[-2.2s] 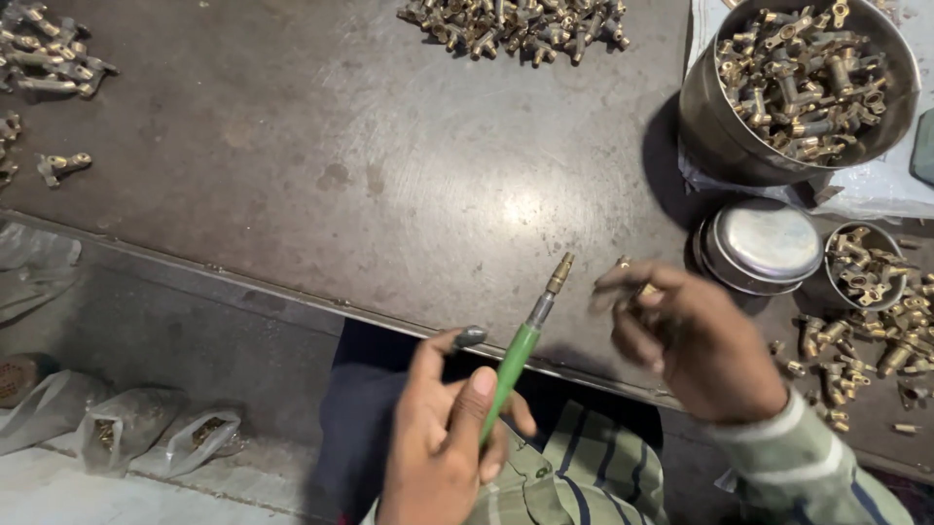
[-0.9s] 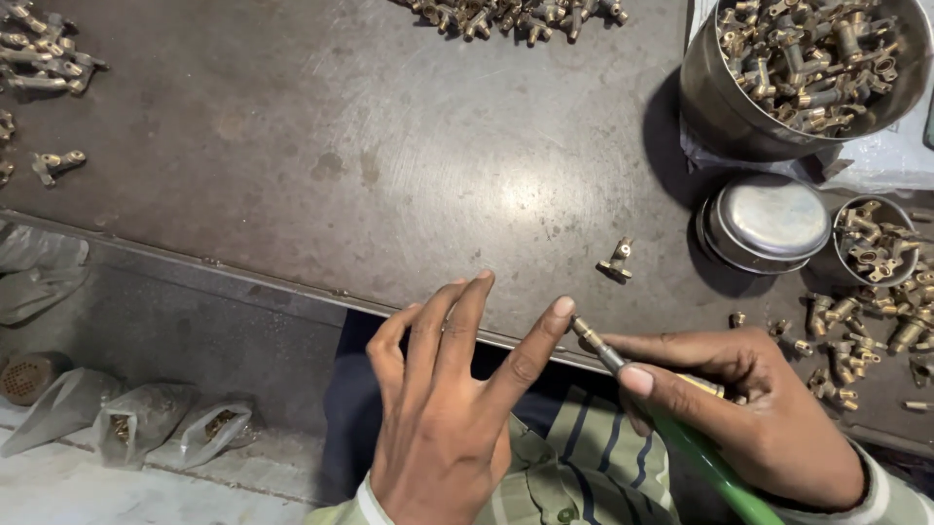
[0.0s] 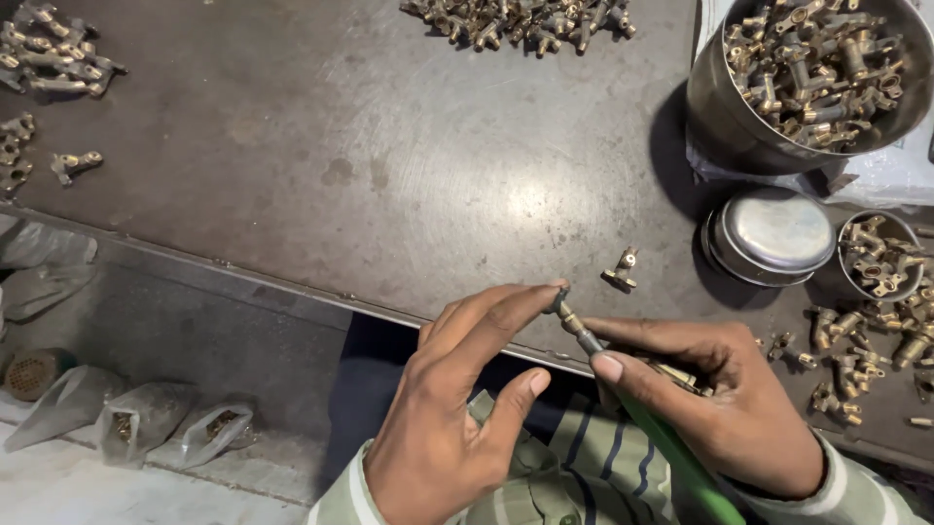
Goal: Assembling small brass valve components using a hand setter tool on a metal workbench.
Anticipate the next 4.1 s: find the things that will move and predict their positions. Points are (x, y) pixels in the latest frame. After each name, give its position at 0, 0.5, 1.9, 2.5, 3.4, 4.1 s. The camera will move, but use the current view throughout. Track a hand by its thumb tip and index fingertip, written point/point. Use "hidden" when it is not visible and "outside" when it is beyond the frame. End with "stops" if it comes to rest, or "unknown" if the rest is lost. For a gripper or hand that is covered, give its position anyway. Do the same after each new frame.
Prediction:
green-handled setter tool: (665, 435) (563, 347) (522, 360) (535, 374) (529, 365) (494, 351)
brass valve body: (674, 378) (635, 314) (619, 299) (611, 300) (615, 307) hidden
left hand: (537, 380)/(552, 287) (576, 395)/(498, 304) (503, 374)/(486, 346) (513, 385)/(502, 349) (506, 386)/(497, 353) (486, 363)/(454, 315)
right hand: (609, 368)/(587, 331) (582, 307)/(579, 300) (655, 285)/(613, 272) (637, 296)/(616, 280) (647, 300)/(615, 288) (908, 131)/(861, 151)

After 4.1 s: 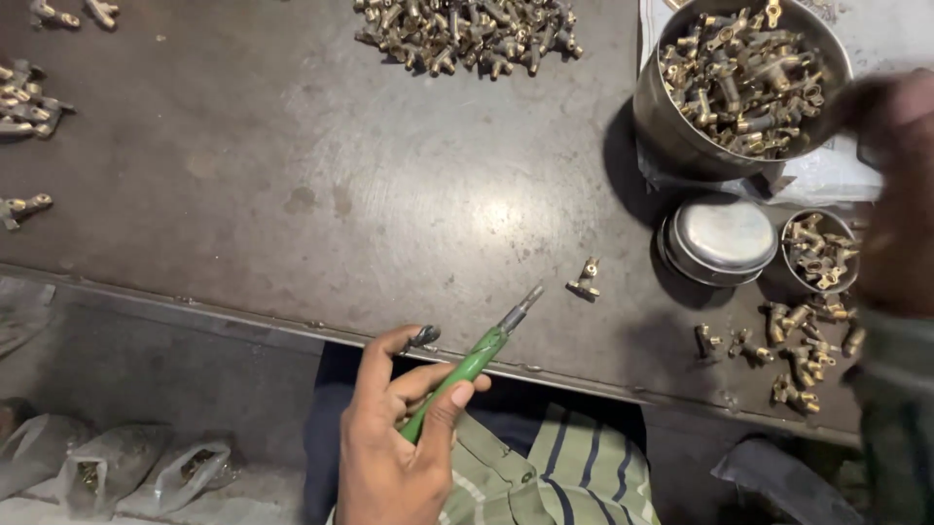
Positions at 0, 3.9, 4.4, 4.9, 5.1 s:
green-handled setter tool: (467, 367) hidden hidden hidden outside
pile of brass valve bodies: (470, 29) (481, 39) (442, 48) (470, 49) (484, 112)
right hand: (829, 142)/(792, 160) (597, 25)/(599, 23) outside outside outside

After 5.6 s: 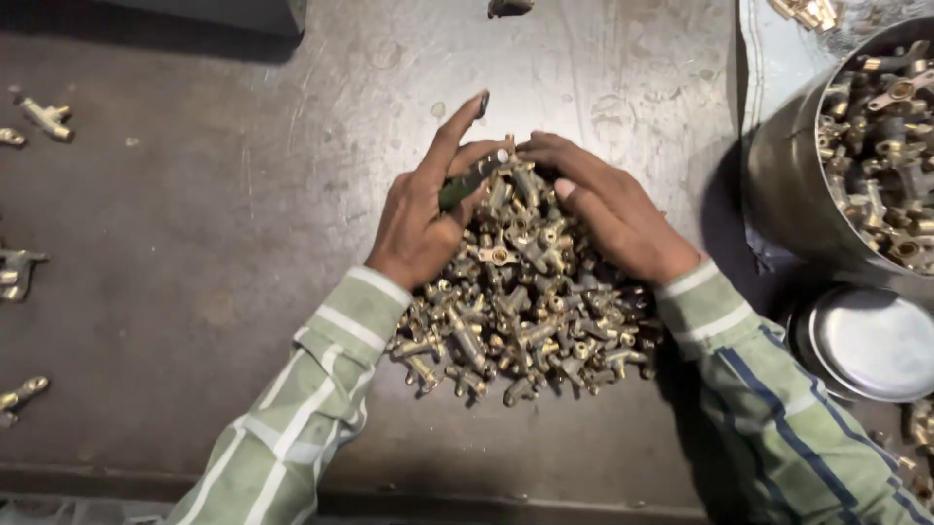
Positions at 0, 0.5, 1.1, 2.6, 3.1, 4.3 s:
green-handled setter tool: (460, 187) (458, 306) (446, 385) outside outside outside
pile of brass valve bodies: (521, 292) (526, 388) (555, 418) stops
brass valve body: (509, 7) (509, 7) (586, 222) hidden hidden hidden
left hand: (478, 183)/(475, 89) (479, 284)/(458, 194) (442, 411)/(364, 307) outside outside outside
right hand: (565, 182)/(532, 151) (562, 287)/(529, 245) (595, 225)/(593, 192) outside outside outside

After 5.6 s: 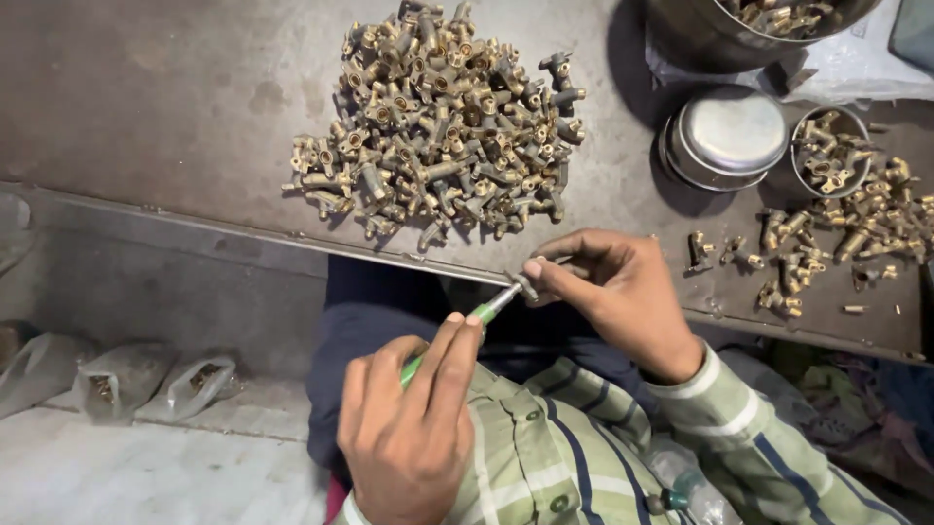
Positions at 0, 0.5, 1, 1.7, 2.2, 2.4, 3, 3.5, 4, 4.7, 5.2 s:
green-handled setter tool: (460, 332) (420, 333) (491, 332) (666, 369) (674, 381) (671, 379) (552, 289) (486, 295) (486, 298) (499, 316) (496, 299)
brass valve body: (534, 283) (466, 284) (613, 257) (647, 289) (673, 313) (659, 299) (619, 257) (603, 210) (578, 240) (607, 244) (587, 236)
left hand: (449, 364)/(463, 312) (420, 344)/(393, 308) (477, 318)/(451, 266) (466, 312)/(527, 230) (456, 302)/(537, 234) (491, 315)/(555, 232) (548, 338)/(484, 248) (451, 336)/(468, 285) (453, 318)/(450, 263) (466, 332)/(456, 278) (486, 305)/(473, 266)
right hand: (540, 272)/(534, 265) (565, 239)/(546, 212) (608, 216)/(578, 204) (614, 309)/(585, 276) (615, 316)/(584, 284) (611, 316)/(583, 280) (567, 245)/(553, 241) (632, 189)/(597, 187) (614, 214)/(590, 199) (632, 236)/(602, 212) (610, 234)/(586, 221)

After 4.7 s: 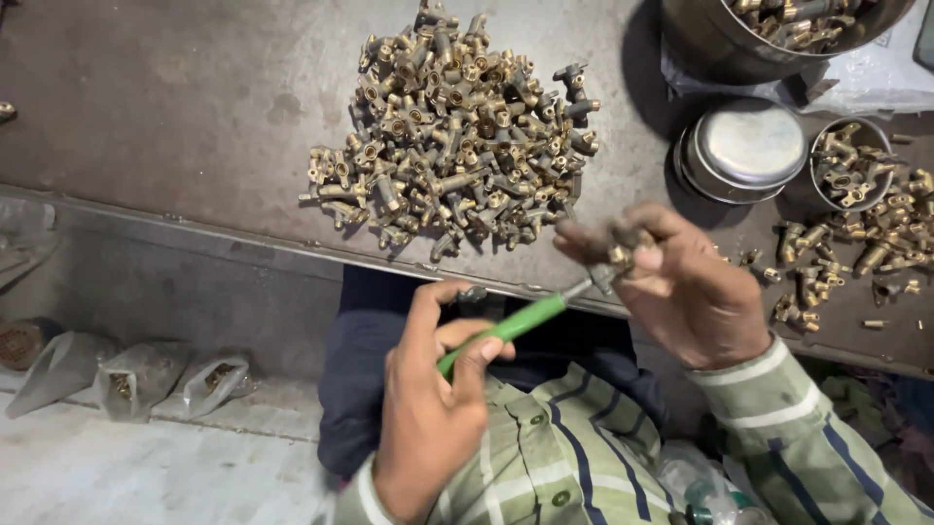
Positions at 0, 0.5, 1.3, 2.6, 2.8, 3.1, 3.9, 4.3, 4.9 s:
green-handled setter tool: (511, 325) (509, 310) (524, 318) (517, 328) (522, 317) (528, 341) (522, 329) (540, 359) (581, 275)
brass valve body: (619, 257) (599, 248) (625, 249) (615, 261) (613, 249) (621, 267) (661, 240) (636, 275) hidden
left hand: (479, 340)/(470, 288) (499, 315)/(487, 277) (511, 326)/(494, 279) (504, 345)/(487, 295) (495, 342)/(501, 312) (498, 344)/(495, 304) (501, 352)/(487, 322) (511, 364)/(513, 322) (548, 297)/(535, 233)
right hand: (644, 250)/(614, 226) (622, 246)/(598, 232) (648, 240)/(615, 219) (641, 256)/(615, 230) (662, 234)/(617, 217) (641, 265)/(620, 244) (690, 241)/(665, 212) (655, 280)/(638, 249) (645, 242)/(629, 226)

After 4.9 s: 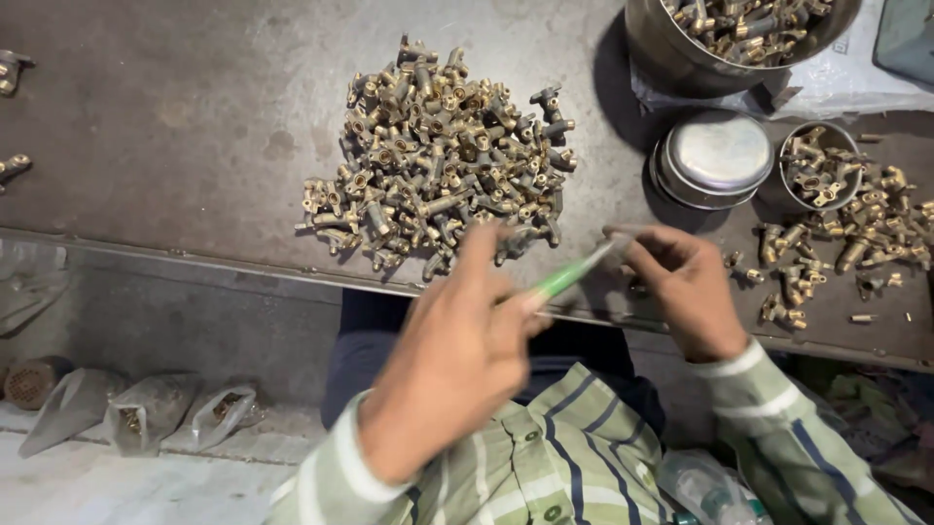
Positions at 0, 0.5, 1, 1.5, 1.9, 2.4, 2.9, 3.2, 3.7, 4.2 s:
green-handled setter tool: (552, 287) (463, 311) (500, 323) (413, 365) (481, 345) (629, 369) (642, 401) (641, 399) (471, 304) (473, 314)
brass valve body: hidden (550, 247) (571, 274) (452, 313) (571, 249) (637, 313) (636, 335) (620, 312) (594, 275) (568, 238)
left hand: (522, 311)/(506, 250) (443, 334)/(419, 286) (480, 377)/(490, 311) (417, 378)/(387, 346) (469, 356)/(448, 305) (491, 361)/(468, 271) (413, 328)/(494, 263) (434, 359)/(509, 275) (464, 338)/(432, 289) (445, 341)/(441, 292)
right hand: (623, 249)/(609, 235) (558, 244)/(559, 225) (579, 284)/(561, 261) (566, 250)/(535, 240) (574, 232)/(550, 216) (586, 309)/(561, 282) (575, 336)/(548, 309) (577, 332)/(545, 305) (528, 267)/(511, 253) (587, 229)/(551, 207)

